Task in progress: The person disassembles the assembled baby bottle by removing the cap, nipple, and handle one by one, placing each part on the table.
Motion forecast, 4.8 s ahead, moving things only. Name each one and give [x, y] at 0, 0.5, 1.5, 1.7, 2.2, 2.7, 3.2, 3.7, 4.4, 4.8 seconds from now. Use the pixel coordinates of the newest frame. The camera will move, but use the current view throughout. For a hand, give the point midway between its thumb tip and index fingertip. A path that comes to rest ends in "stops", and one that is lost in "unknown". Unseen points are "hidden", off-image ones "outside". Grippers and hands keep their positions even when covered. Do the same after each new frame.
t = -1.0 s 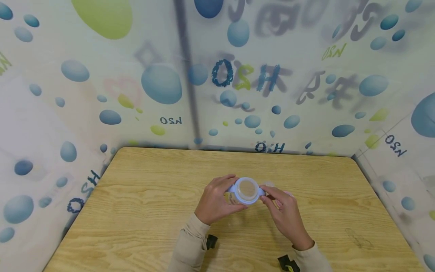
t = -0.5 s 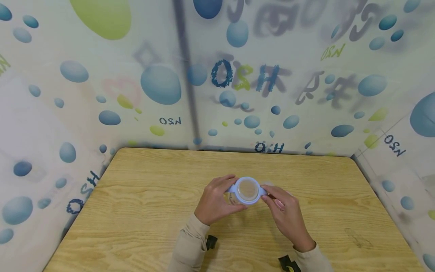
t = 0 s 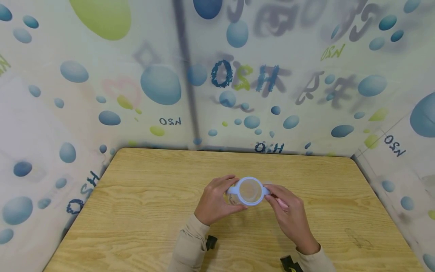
pale blue bottle handle ring: [250, 191] [252, 193] [279, 168] [280, 166] [281, 165] [283, 166] [285, 168] [286, 169] [289, 171] [288, 172]
right hand: [261, 193] [263, 193] [289, 175] [291, 174] [291, 173] [291, 175] [292, 175] [294, 176] [299, 177] [298, 179]

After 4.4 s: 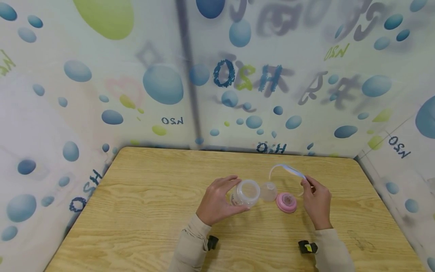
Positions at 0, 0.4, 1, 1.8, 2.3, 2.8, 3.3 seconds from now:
right hand: [301, 178] [300, 179] [299, 182] [301, 186] [284, 175] [253, 188] [250, 188]

